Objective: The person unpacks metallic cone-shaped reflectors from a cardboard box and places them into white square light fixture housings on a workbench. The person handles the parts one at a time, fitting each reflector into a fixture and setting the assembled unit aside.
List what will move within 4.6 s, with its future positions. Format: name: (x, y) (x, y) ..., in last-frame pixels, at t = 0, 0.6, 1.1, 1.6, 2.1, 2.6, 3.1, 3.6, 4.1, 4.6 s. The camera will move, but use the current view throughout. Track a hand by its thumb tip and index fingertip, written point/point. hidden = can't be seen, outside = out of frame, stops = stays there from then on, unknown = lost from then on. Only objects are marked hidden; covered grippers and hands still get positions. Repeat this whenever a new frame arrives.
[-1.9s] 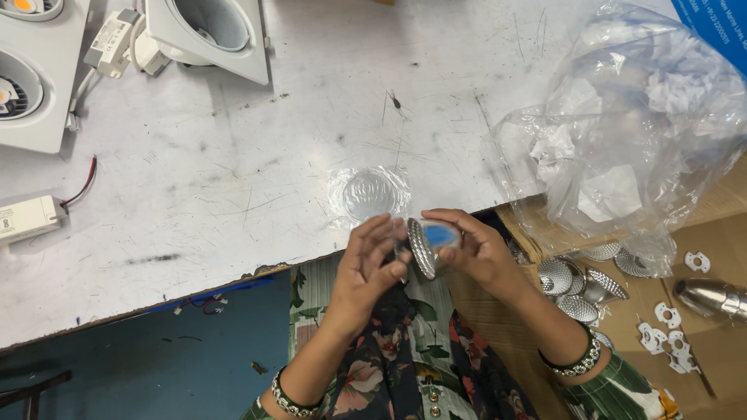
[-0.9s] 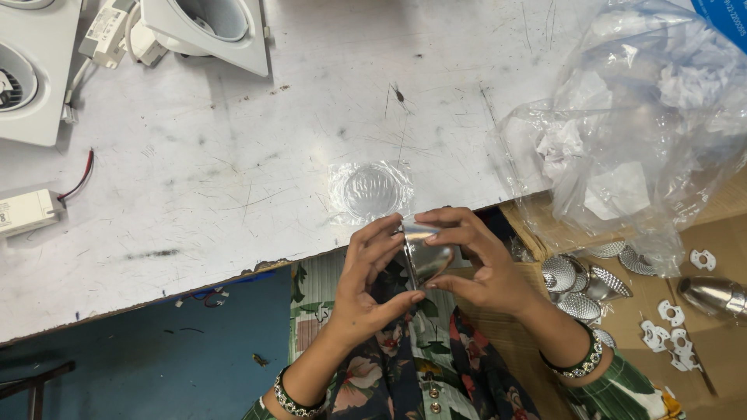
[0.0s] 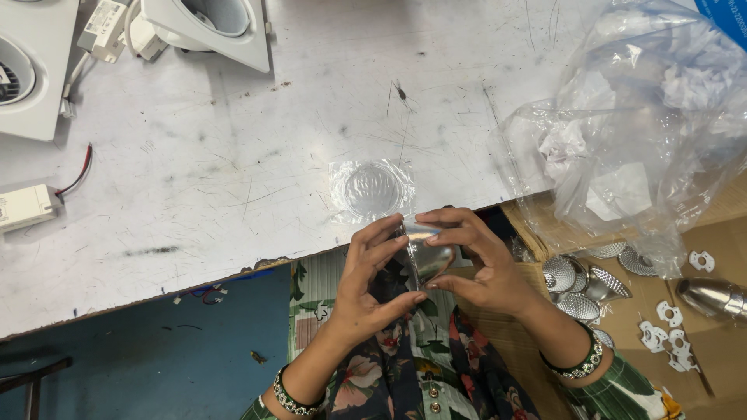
silver cone reflector: (428, 253) (428, 254) (420, 256) (449, 245) (428, 255) (423, 264) (423, 273) (409, 261) (425, 249) (400, 71)
left hand: (424, 300)/(407, 241) (425, 301)/(409, 242) (421, 300)/(405, 240) (438, 284)/(404, 216) (420, 274)/(418, 234) (432, 274)/(426, 251) (440, 285)/(430, 265) (394, 244)/(403, 229) (388, 235)/(404, 225) (370, 89)/(349, 52)
right hand: (428, 289)/(430, 243) (429, 291)/(429, 244) (425, 290)/(420, 242) (449, 250)/(439, 209) (450, 267)/(443, 238) (440, 286)/(439, 245) (436, 291)/(431, 256) (433, 292)/(435, 233) (459, 245)/(438, 220) (468, 203)/(445, 187)

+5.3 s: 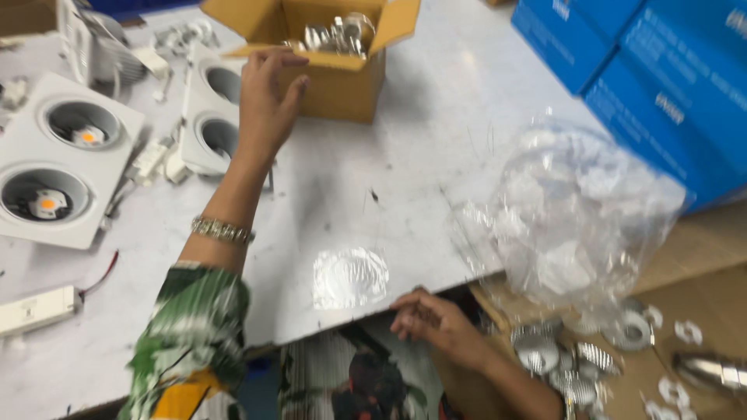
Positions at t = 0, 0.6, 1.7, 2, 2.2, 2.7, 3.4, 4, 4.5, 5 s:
silver cone reflector: hidden (543, 351) (543, 351) (562, 345) (577, 349) (395, 348) (399, 356) stops
clear round lens: hidden (344, 279) (369, 330) (373, 334) (379, 338) (380, 347) (407, 361) (407, 362) stops
left hand: (308, 76)/(304, 54) (347, 309)/(353, 266) (338, 322)/(368, 288) (344, 327)/(371, 292) (357, 340)/(380, 303) (384, 385)/(378, 312) (415, 410)/(412, 340) (415, 410)/(413, 340) (413, 411)/(410, 341) (415, 414)/(413, 347)
right hand: (406, 321)/(392, 310) (575, 346)/(568, 335) (558, 370)/(570, 334) (576, 362)/(598, 361) (616, 385)/(623, 376) (421, 390)/(426, 309) (421, 403)/(417, 325) (418, 405)/(414, 324) (417, 405)/(412, 326) (415, 412)/(409, 329)

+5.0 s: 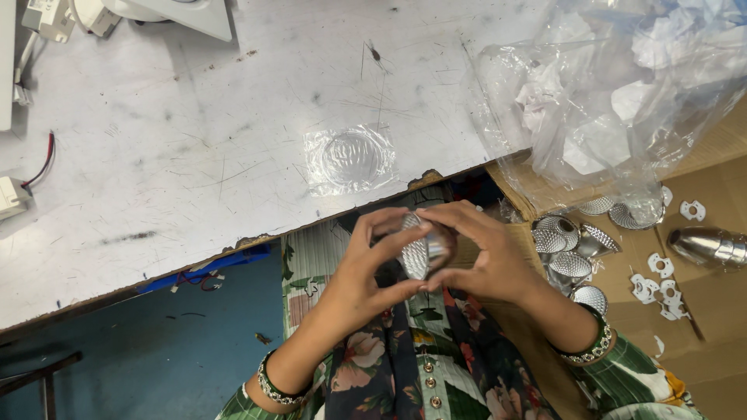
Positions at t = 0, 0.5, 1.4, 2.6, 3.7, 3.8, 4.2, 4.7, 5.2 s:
silver cone reflector: (425, 246) (434, 244) (428, 248) (404, 227) hidden hidden hidden hidden hidden
clear round lens: (413, 247) (434, 249) (428, 258) (404, 228) hidden hidden hidden hidden hidden
clear round lens: hidden hidden hidden hidden hidden hidden hidden (361, 159) (347, 153)
left hand: (426, 291)/(426, 229) (437, 271)/(404, 205) (435, 272)/(425, 218) (385, 227)/(390, 208) unknown
right hand: (426, 289)/(421, 212) (446, 258)/(445, 224) (445, 260)/(452, 245) (432, 259)/(430, 198) (434, 220)/(427, 188) (433, 220)/(425, 190) (462, 235)/(450, 217) (580, 236)/(582, 223) (590, 204)/(605, 192)

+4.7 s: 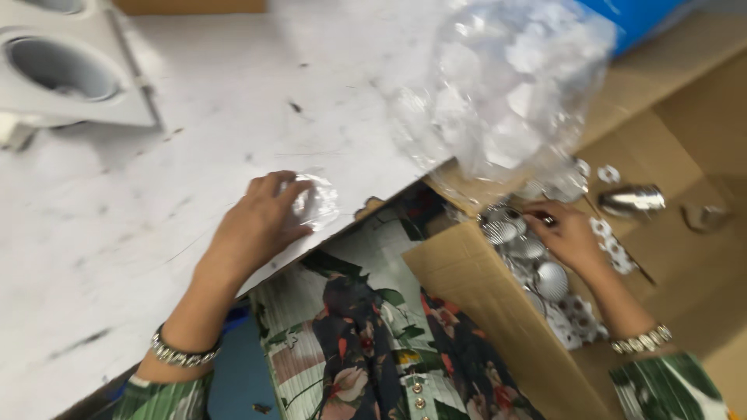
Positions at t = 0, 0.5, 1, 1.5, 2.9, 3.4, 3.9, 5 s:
silver cone reflector: hidden hidden (568, 189) (672, 125) (367, 235) (370, 239) (370, 243) (364, 249)
clear round lens: (308, 203) (292, 201) (315, 202) (316, 200) (358, 236) (358, 245) (359, 249) (359, 254)
left hand: (308, 232)/(308, 184) (310, 222)/(299, 171) (313, 231)/(313, 181) (313, 228)/(313, 178) (369, 274)/(349, 219) (382, 285)/(364, 230) (382, 292)/(365, 239) (384, 290)/(373, 246)
right hand: (527, 219)/(525, 207) (527, 188)/(537, 175) (579, 165)/(586, 161) (711, 118)/(677, 106) (393, 234)/(368, 202) (389, 254)/(373, 212) (388, 251)/(370, 213) (393, 260)/(365, 221)

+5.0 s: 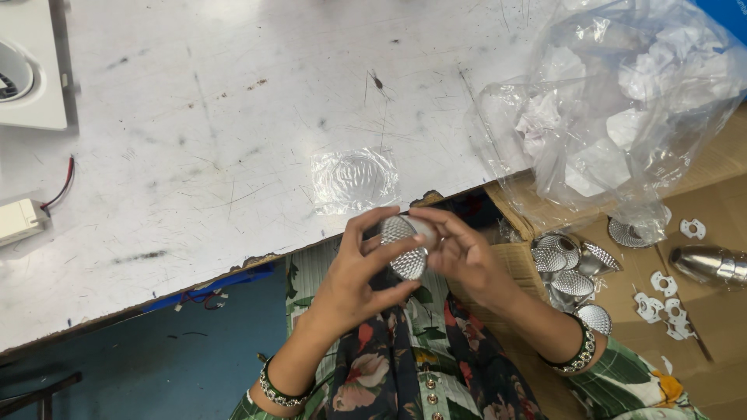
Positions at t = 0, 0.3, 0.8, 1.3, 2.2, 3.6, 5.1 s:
silver cone reflector: (409, 244) (418, 253) (429, 256) (427, 257) (417, 260) (436, 240) hidden
clear round lens: (403, 247) (418, 255) (429, 262) (430, 267) (417, 268) (438, 246) hidden
left hand: (418, 290)/(420, 243) (431, 289)/(432, 239) (420, 275)/(407, 226) (421, 281)/(407, 232) (412, 272)/(407, 238) (414, 253)/(411, 211) (371, 207)/(367, 143)
right hand: (436, 262)/(414, 215) (414, 262)/(412, 216) (430, 277)/(419, 216) (430, 270)/(418, 246) (423, 279)/(416, 252) (474, 228)/(443, 206) (443, 222)/(426, 220)

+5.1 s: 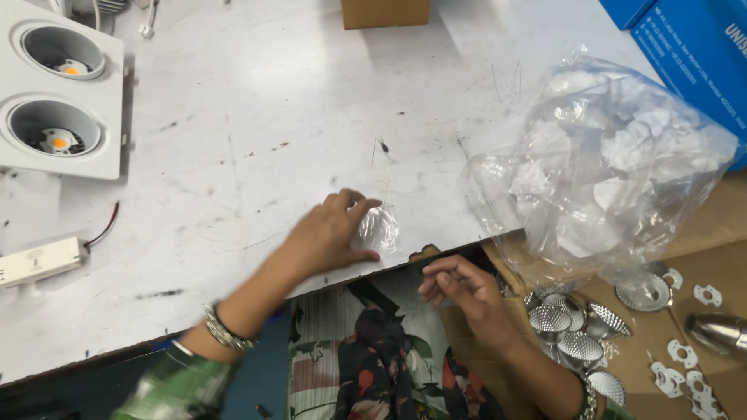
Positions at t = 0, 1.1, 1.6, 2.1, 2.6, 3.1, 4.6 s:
silver cone reflector: hidden hidden (599, 315) (444, 301) (437, 306) (437, 310) (432, 317)
clear round lens: (373, 229) (392, 339) (409, 320) (409, 313) (417, 310) (416, 312) (413, 318)
left hand: (375, 259)/(374, 200) (379, 320)/(406, 290) (406, 329)/(416, 285) (414, 344)/(409, 293) (424, 352)/(416, 298) (422, 352)/(411, 299) (420, 361)/(411, 299)
right hand: (443, 277)/(427, 274) (533, 290)/(564, 282) (591, 327)/(592, 297) (458, 331)/(451, 269) (442, 339)/(449, 281) (437, 344)/(449, 288) (434, 351)/(442, 293)

